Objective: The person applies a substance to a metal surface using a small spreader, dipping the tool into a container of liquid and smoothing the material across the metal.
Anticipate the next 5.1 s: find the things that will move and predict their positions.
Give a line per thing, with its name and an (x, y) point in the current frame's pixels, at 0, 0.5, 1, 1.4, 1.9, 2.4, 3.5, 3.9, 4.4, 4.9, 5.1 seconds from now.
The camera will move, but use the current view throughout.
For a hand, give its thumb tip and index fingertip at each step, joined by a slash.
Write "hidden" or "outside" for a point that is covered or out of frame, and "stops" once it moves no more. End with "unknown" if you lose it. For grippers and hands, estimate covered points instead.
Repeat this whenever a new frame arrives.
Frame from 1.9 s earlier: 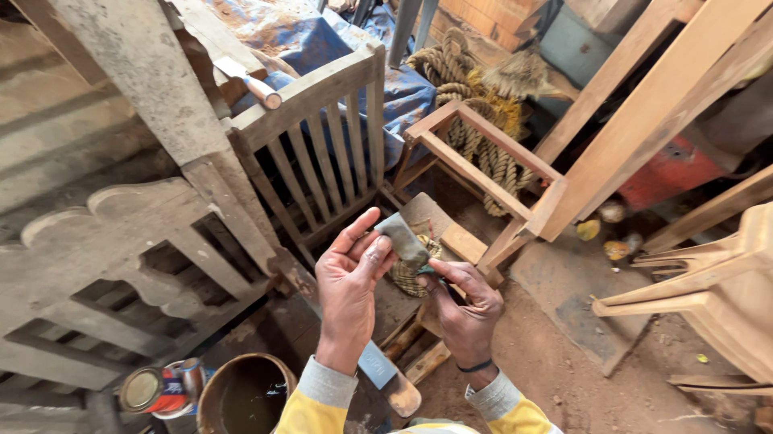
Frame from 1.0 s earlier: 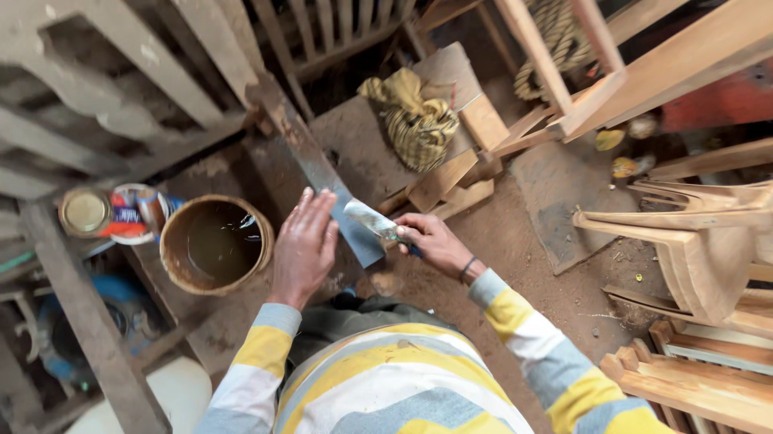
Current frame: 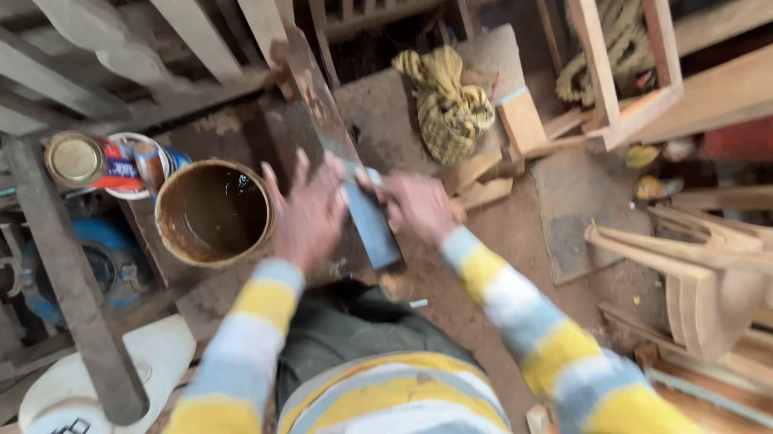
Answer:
wide chisel with wooden handle and blue collar: (396, 192) (390, 196) (388, 195) (408, 245) (403, 243) (414, 255) (411, 246) (420, 286) (413, 283) (415, 291) (380, 194)
left hand: (343, 197)/(339, 165) (336, 206)/(334, 174) (332, 200)/(332, 172) (352, 253)/(352, 228) (355, 247)/(354, 217) (360, 257)/(362, 228) (357, 248)/(355, 218) (369, 285)/(363, 249) (359, 285)/(353, 248) (368, 298)/(363, 259) (331, 210)/(327, 181)
right hand: (385, 202)/(365, 183) (391, 210)/(364, 192) (379, 210)/(361, 195) (398, 255)/(387, 243) (405, 259)/(382, 236) (413, 268)/(391, 247) (407, 255)/(388, 240) (416, 292)/(389, 271) (418, 294)/(382, 267) (415, 291)/(385, 269) (383, 215)/(360, 197)

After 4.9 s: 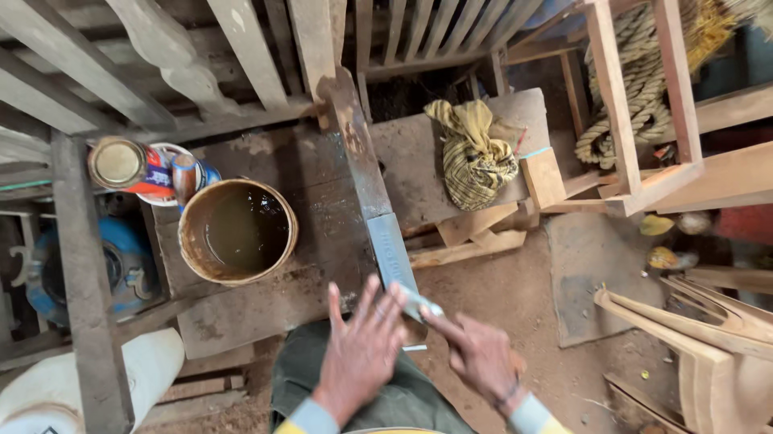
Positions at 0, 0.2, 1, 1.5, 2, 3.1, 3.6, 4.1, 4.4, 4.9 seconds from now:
wide chisel with wooden handle and blue collar: (452, 325) (427, 227) (442, 297) (429, 268) (414, 237) (431, 256) (453, 315) (442, 290) (447, 304) (447, 291)
left hand: (409, 325)/(407, 286) (381, 236)/(379, 208) (382, 310)/(383, 291) (372, 273)/(370, 256) (362, 239)/(363, 215) (355, 209)/(352, 170) (388, 304)/(391, 265) (390, 306)/(391, 267) (393, 323)/(391, 282) (399, 297)/(397, 257)
right hand: (448, 327)/(422, 299) (426, 248)/(407, 228) (440, 311)/(415, 288) (426, 281)/(404, 259) (409, 248)/(390, 226) (417, 230)/(400, 206) (434, 297)/(426, 309) (440, 291)/(424, 264) (450, 318)/(419, 295) (439, 305)/(420, 280)

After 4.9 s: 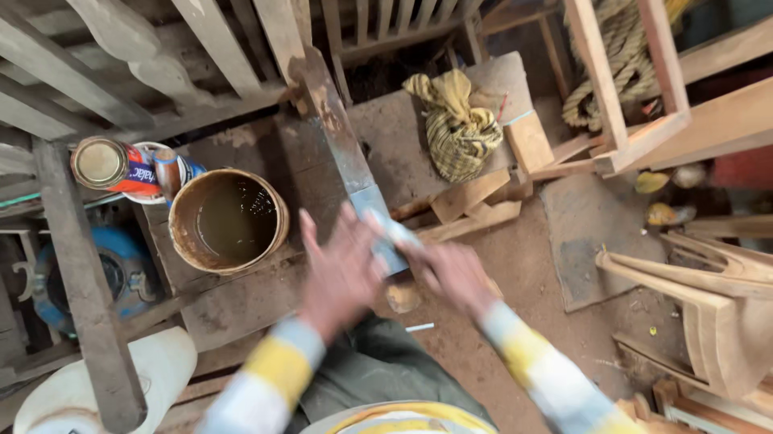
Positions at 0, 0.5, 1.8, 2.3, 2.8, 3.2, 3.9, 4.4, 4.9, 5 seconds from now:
wide chisel with wooden handle and blue collar: (429, 254) (429, 251) (421, 216) (429, 234) (422, 237) (435, 304) (393, 214) (395, 218) (364, 336) (338, 343)
left hand: (380, 262)/(375, 223) (382, 261)/(377, 225) (381, 217)/(371, 183) (393, 232)/(381, 200) (381, 241)/(369, 206) (394, 305)/(380, 262) (364, 219)/(344, 179) (359, 221)/(349, 183) (285, 275)/(254, 206) (255, 287)/(229, 212)
right hand: (423, 269)/(402, 246) (423, 262)/(403, 243) (421, 228)/(400, 204) (423, 246)/(405, 218) (415, 252)/(393, 227) (427, 309)/(401, 282) (398, 224)/(375, 199) (397, 228)/(373, 206) (369, 291)/(336, 278) (346, 298)/(313, 285)

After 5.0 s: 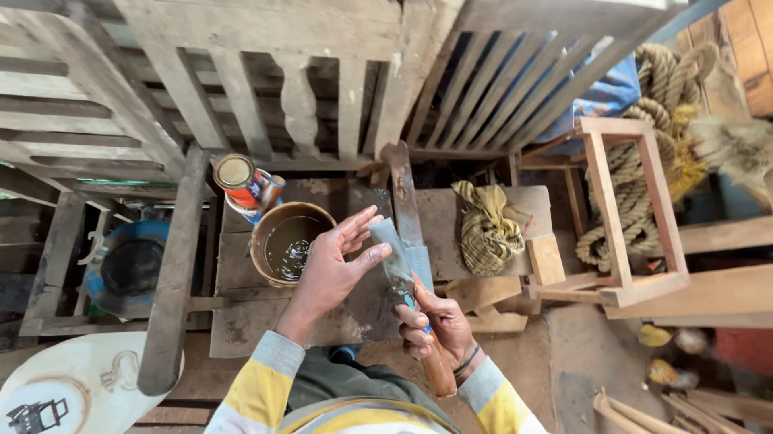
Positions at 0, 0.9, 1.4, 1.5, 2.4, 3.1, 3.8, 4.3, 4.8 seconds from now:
wide chisel with wooden handle and blue collar: (418, 313) (332, 263) (318, 251) (318, 249) (302, 257) (404, 307) (479, 343) (486, 325) (485, 317)
left hand: (387, 253)/(375, 210) (275, 202)/(273, 199) (284, 237)/(289, 250) (283, 221)/(294, 235) (277, 240)/(279, 251) (364, 295)/(374, 265) (441, 326)/(448, 300) (448, 310)/(454, 281) (437, 290)/(446, 260)
right hand: (424, 290)/(406, 273) (330, 235)/(315, 232) (331, 224)/(313, 233) (332, 221)/(314, 232) (302, 248)/(295, 242) (389, 312)/(393, 285) (471, 343)/(469, 324) (477, 330)/(478, 316) (481, 320)/(481, 301)

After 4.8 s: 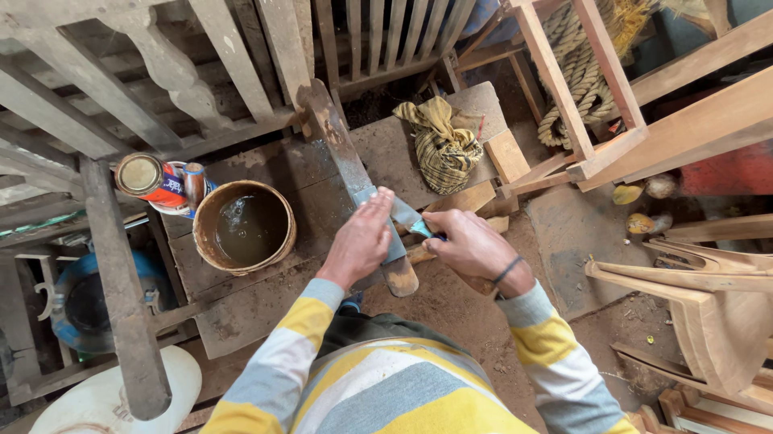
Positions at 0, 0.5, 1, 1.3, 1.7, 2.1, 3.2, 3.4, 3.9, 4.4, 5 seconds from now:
wide chisel with wooden handle and blue collar: (437, 237) (429, 246) (418, 243) (416, 245) (412, 249) (409, 252) (418, 265) (420, 266) (420, 284) (423, 276) (416, 265)
left hand: (383, 225)/(383, 190) (386, 191)/(395, 175) (379, 188)/(374, 156) (368, 183)/(363, 149) (351, 171)/(355, 149) (350, 176)/(344, 147) (370, 198)/(363, 150) (376, 203)/(367, 153) (385, 194)/(380, 166) (353, 182)/(361, 177) (393, 260)/(387, 228)
right hand: (429, 244)/(428, 223) (425, 261)/(424, 213) (406, 260)/(407, 212) (401, 258)/(403, 210) (398, 261)/(399, 216) (396, 265)/(396, 219) (413, 271)/(412, 229) (415, 271)/(412, 230) (431, 272)/(414, 241) (439, 276)/(412, 249) (428, 259)/(406, 250)

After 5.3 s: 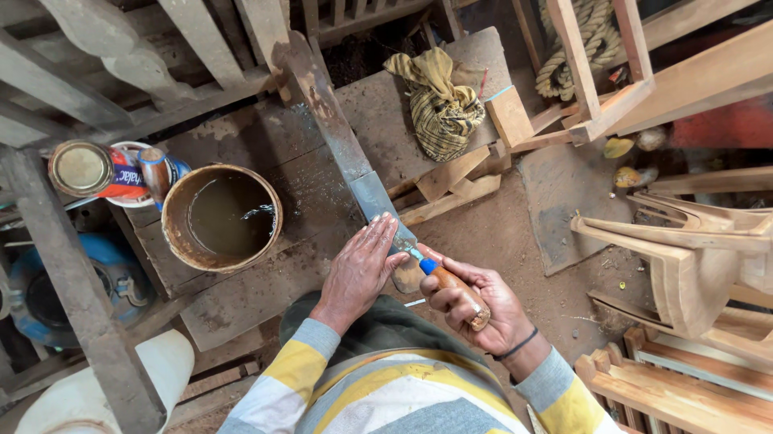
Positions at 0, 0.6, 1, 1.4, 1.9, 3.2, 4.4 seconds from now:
wide chisel with wooden handle and blue collar: (428, 265) (423, 252) (431, 296) (433, 310) (431, 315) (395, 244) (432, 306)
left hand: (408, 259)/(393, 220) (398, 249)/(386, 217) (397, 277)/(389, 245) (392, 283)/(390, 254) (400, 296)/(390, 267) (365, 236)/(359, 210) (396, 291)/(385, 258)
right hand: (451, 260)/(417, 245) (440, 256)/(411, 242) (444, 293)/(416, 274) (445, 296)/(418, 275) (444, 303)/(414, 282) (413, 241)/(384, 227) (449, 303)/(421, 284)

